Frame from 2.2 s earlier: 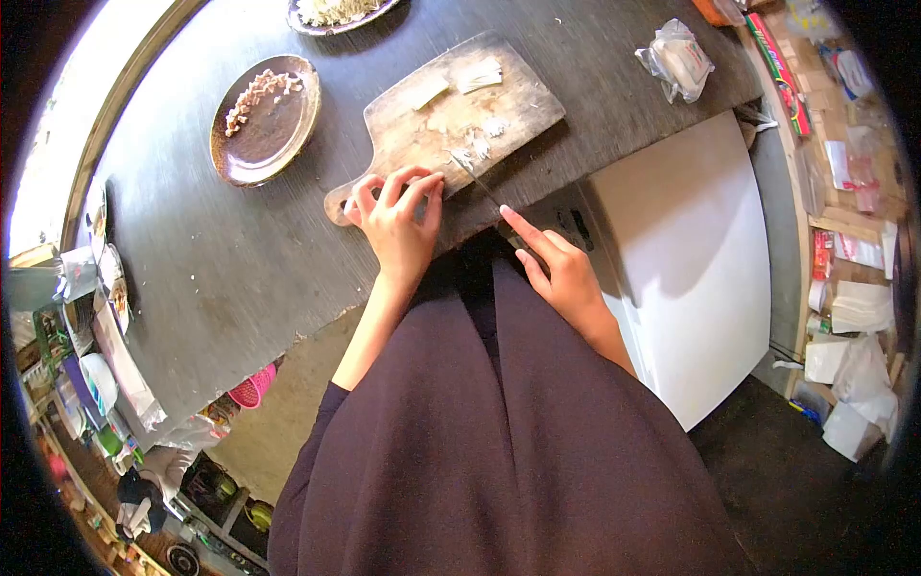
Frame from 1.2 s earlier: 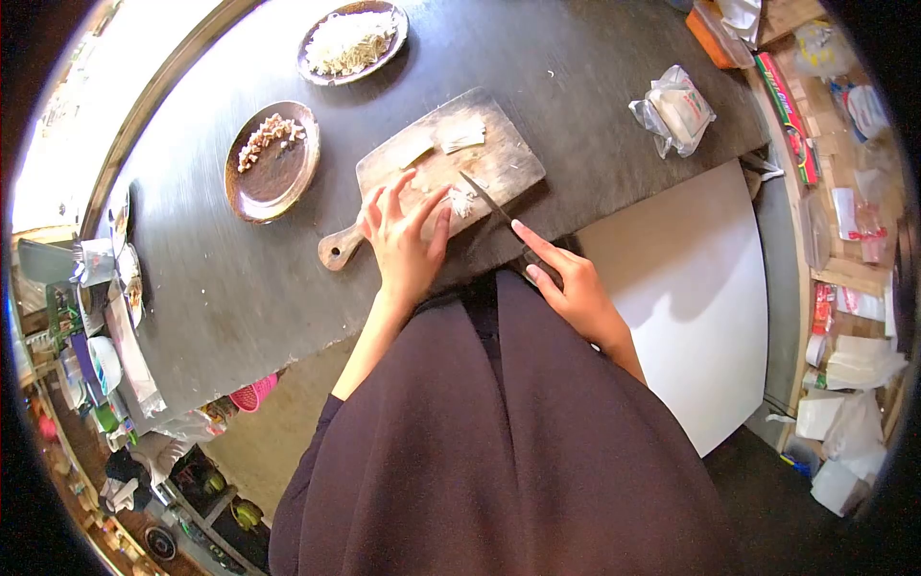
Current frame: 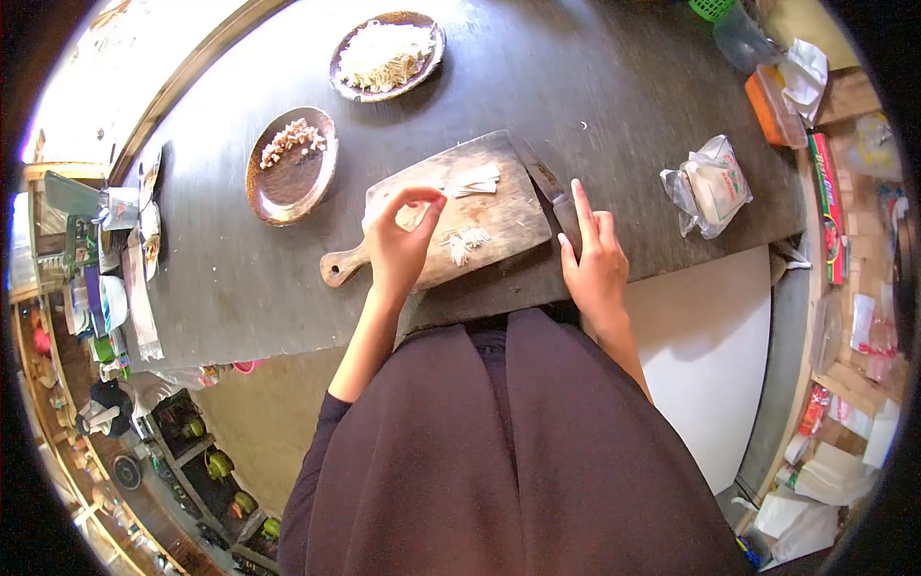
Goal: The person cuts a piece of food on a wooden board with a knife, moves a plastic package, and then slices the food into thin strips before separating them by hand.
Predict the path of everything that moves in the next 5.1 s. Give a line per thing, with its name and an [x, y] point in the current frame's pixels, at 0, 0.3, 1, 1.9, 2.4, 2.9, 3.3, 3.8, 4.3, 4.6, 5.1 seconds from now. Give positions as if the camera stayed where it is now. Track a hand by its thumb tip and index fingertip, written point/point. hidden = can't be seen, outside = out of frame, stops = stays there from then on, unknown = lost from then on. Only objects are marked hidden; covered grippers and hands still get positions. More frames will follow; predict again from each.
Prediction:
small flat pale slice of food: [436, 197] [498, 211] [558, 246] [563, 247] [569, 246] [569, 250] [567, 249] [568, 248] [561, 247] [565, 248] [557, 248]
left hand: [442, 202]/[437, 196] [493, 224]/[486, 220] [537, 263]/[554, 250] [555, 253]/[553, 236] [559, 248]/[560, 231] [559, 253]/[565, 235] [558, 256]/[563, 236] [561, 255]/[568, 237] [564, 256]/[570, 234] [562, 262]/[566, 242] [556, 260]/[547, 245]
right hand: [565, 239]/[579, 182] [567, 235]/[576, 186] [568, 239]/[566, 244] [563, 248]/[569, 235] [580, 238]/[585, 232] [579, 245]/[584, 236] [582, 251]/[585, 238] [576, 250]/[588, 238] [575, 249]/[586, 239] [577, 250]/[586, 241] [572, 249]/[576, 239]

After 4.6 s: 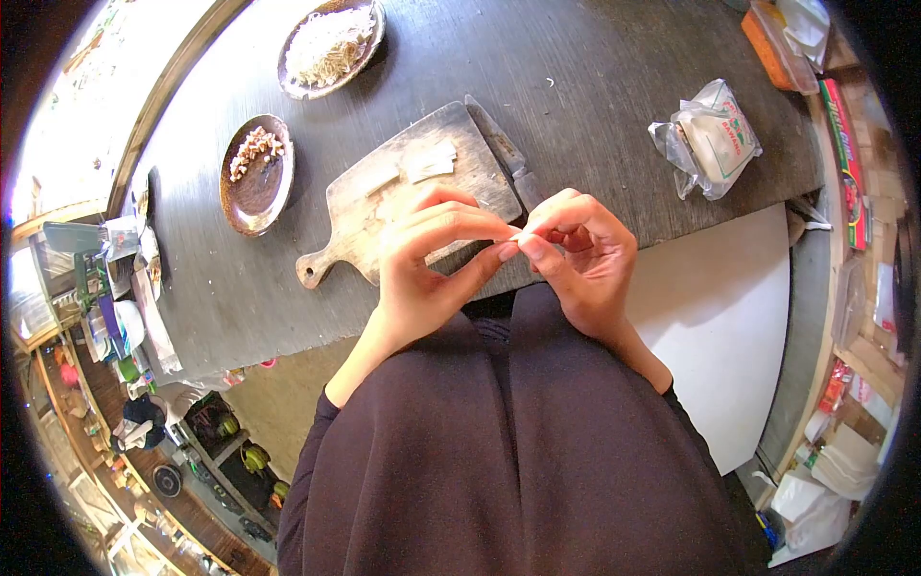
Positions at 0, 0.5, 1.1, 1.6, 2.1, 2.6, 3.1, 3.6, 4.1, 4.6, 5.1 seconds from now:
kitchen knife with dark handle: [518, 166] [518, 166] [518, 166] [518, 166] [510, 165] [539, 172] [480, 251] [435, 292] [425, 283] [410, 283] [409, 284]
small flat pale slice of food: [515, 236] [508, 236] [509, 228] [464, 217] [410, 221] [363, 250] [392, 258] [393, 263] [390, 255] stops
left hand: [510, 254]/[508, 232] [505, 251]/[489, 236] [504, 239]/[490, 249] [456, 221]/[453, 214] [406, 229]/[403, 223] [363, 248]/[359, 243] [396, 260]/[382, 262] [395, 269]/[389, 265] stops
right hand: [520, 241]/[530, 230] [517, 239]/[523, 226] [518, 225]/[524, 219] [530, 207]/[538, 193] [528, 211]/[534, 166] [560, 217]/[573, 162] [483, 302]/[494, 261] [461, 333]/[446, 285] [461, 335]/[434, 293] [442, 331]/[416, 292] [443, 330]/[414, 293]

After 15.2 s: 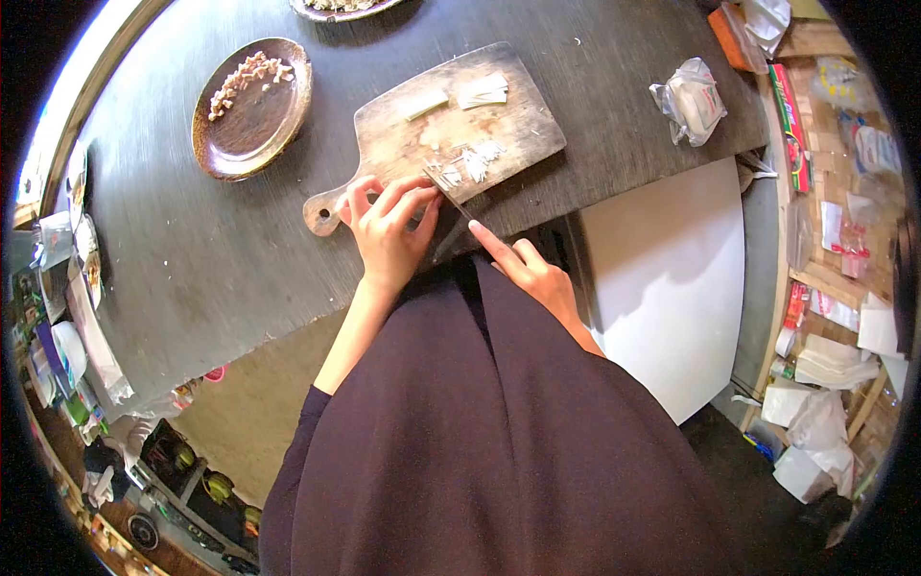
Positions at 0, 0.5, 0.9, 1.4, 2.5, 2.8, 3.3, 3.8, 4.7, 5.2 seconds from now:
right hand: [496, 266]/[473, 225] [494, 266]/[468, 224] [497, 274]/[479, 235] [503, 273]/[469, 233] [492, 263]/[465, 221] [497, 274]/[470, 237] [485, 262]/[462, 219] [493, 267]/[467, 223] [496, 274]/[467, 224] [506, 285]/[477, 239]

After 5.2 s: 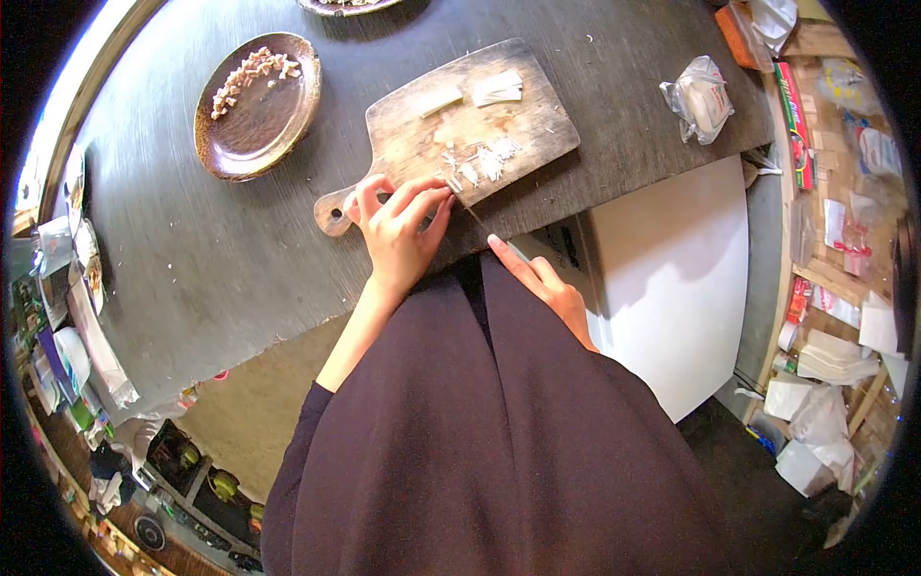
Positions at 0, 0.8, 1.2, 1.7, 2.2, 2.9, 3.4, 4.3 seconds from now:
right hand: [522, 284]/[494, 239] [520, 284]/[494, 239] [516, 284]/[490, 239] [499, 280]/[482, 239] [499, 279]/[485, 238] [490, 277]/[477, 236] [506, 291]/[492, 248] [498, 290]/[489, 246]

